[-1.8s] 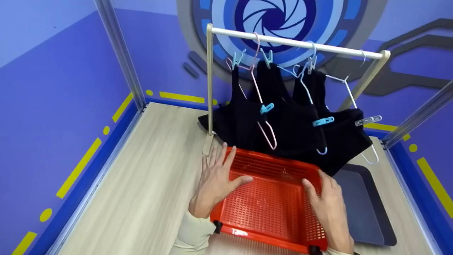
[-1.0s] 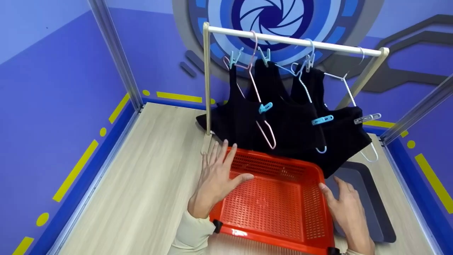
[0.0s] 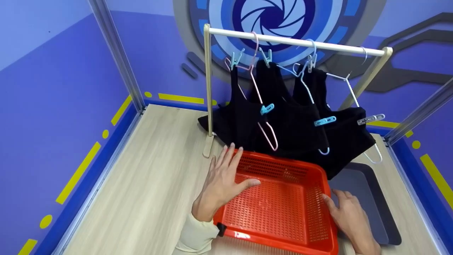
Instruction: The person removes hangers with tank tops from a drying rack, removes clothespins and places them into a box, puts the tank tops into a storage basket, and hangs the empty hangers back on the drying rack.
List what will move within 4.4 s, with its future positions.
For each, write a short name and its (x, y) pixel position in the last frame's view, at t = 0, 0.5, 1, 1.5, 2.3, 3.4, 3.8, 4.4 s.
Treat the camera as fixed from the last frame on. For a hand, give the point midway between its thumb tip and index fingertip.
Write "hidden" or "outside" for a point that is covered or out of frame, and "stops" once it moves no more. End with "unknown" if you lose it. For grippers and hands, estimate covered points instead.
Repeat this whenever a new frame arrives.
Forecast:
pink hanger: (256, 89) (256, 89) (256, 89) (256, 89) (256, 89) (244, 89) (240, 87) (242, 83)
black tank top: (237, 120) (237, 120) (237, 120) (237, 120) (237, 120) (228, 119) (225, 118) (235, 129)
pale teal clothespin: (236, 60) (236, 60) (236, 60) (236, 60) (236, 60) (237, 60) (247, 62) (256, 64)
bright blue clothespin: (267, 109) (267, 109) (267, 109) (267, 109) (267, 109) (246, 111) (235, 109) (229, 107)

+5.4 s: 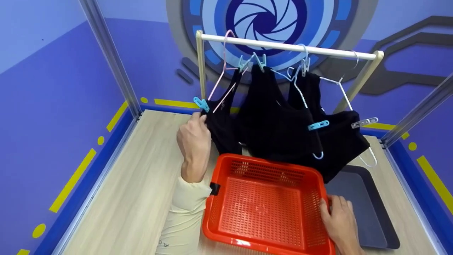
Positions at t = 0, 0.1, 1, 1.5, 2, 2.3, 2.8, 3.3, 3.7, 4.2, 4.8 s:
pink hanger: (224, 78) (223, 77) (220, 88) (224, 104) (227, 120) (226, 128) (226, 145) (231, 165) (240, 172) (251, 170) (268, 170)
black tank top: (223, 127) (223, 128) (216, 135) (217, 137) (218, 141) (221, 143) (223, 146) (224, 152) (225, 158) (231, 159) (246, 166)
pale teal clothespin: (243, 64) (243, 63) (247, 71) (261, 89) (268, 106) (268, 116) (269, 135) (272, 160) (277, 170) (288, 169) (315, 177)
bright blue clothespin: (202, 104) (199, 104) (186, 120) (186, 136) (186, 147) (184, 155) (181, 168) (186, 183) (192, 187) (202, 179) (219, 174)
left hand: (206, 119) (205, 119) (193, 135) (194, 149) (192, 159) (189, 167) (186, 180) (189, 194) (194, 196) (204, 189) (220, 185)

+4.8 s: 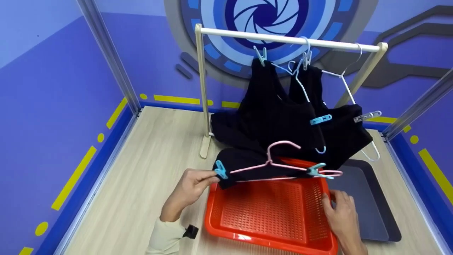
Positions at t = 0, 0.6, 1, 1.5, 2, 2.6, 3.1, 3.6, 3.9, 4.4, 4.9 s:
pink hanger: (270, 166) (283, 168) (284, 171) (278, 166) (274, 163) (277, 174) stops
pale teal clothespin: (318, 171) (324, 176) (321, 180) (316, 175) (312, 172) (316, 186) (315, 184) (315, 183) (315, 184) (316, 185) (323, 183)
bright blue clothespin: (221, 170) (235, 169) (236, 169) (234, 167) (230, 166) (231, 171) stops
left hand: (222, 181) (235, 181) (236, 178) (234, 176) (226, 174) stops
right hand: (328, 195) (328, 195) (328, 195) (327, 194) (328, 194) (328, 196) (334, 192) (319, 183) (318, 187) (322, 188) (329, 186)

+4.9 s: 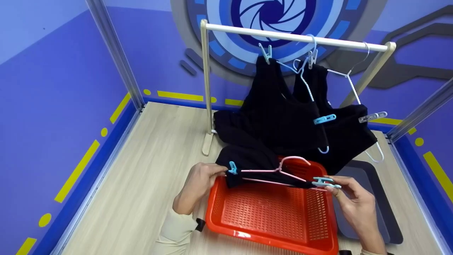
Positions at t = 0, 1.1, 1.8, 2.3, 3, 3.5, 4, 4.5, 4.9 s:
pale teal clothespin: (325, 183) (352, 183) (352, 193) (347, 199) (342, 205) stops
right hand: (331, 186) (353, 184) (351, 194) (347, 201) (343, 207) stops

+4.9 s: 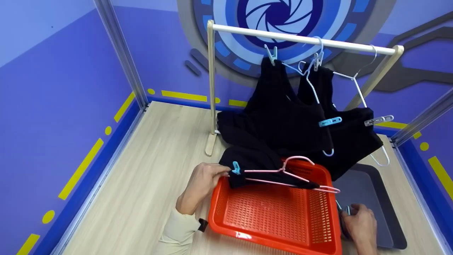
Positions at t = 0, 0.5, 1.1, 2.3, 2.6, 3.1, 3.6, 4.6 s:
black tank top: (253, 161) (252, 162) (252, 161) (252, 160) (251, 160) (244, 157) (236, 155) (251, 155)
right hand: (350, 211) (350, 196) (332, 188) (269, 178) (261, 174) (247, 165) (238, 165) (234, 172)

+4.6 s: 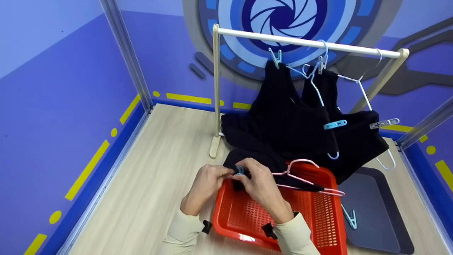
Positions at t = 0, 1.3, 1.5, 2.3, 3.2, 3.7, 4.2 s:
black tank top: (256, 157) (240, 158) (240, 158) (253, 160) (256, 162) stops
bright blue clothespin: (240, 171) (247, 164) (247, 165) (258, 174) (287, 181) (303, 181) (323, 182)
right hand: (238, 174) (243, 165) (243, 167) (257, 177) (285, 184) (302, 183) (322, 183)

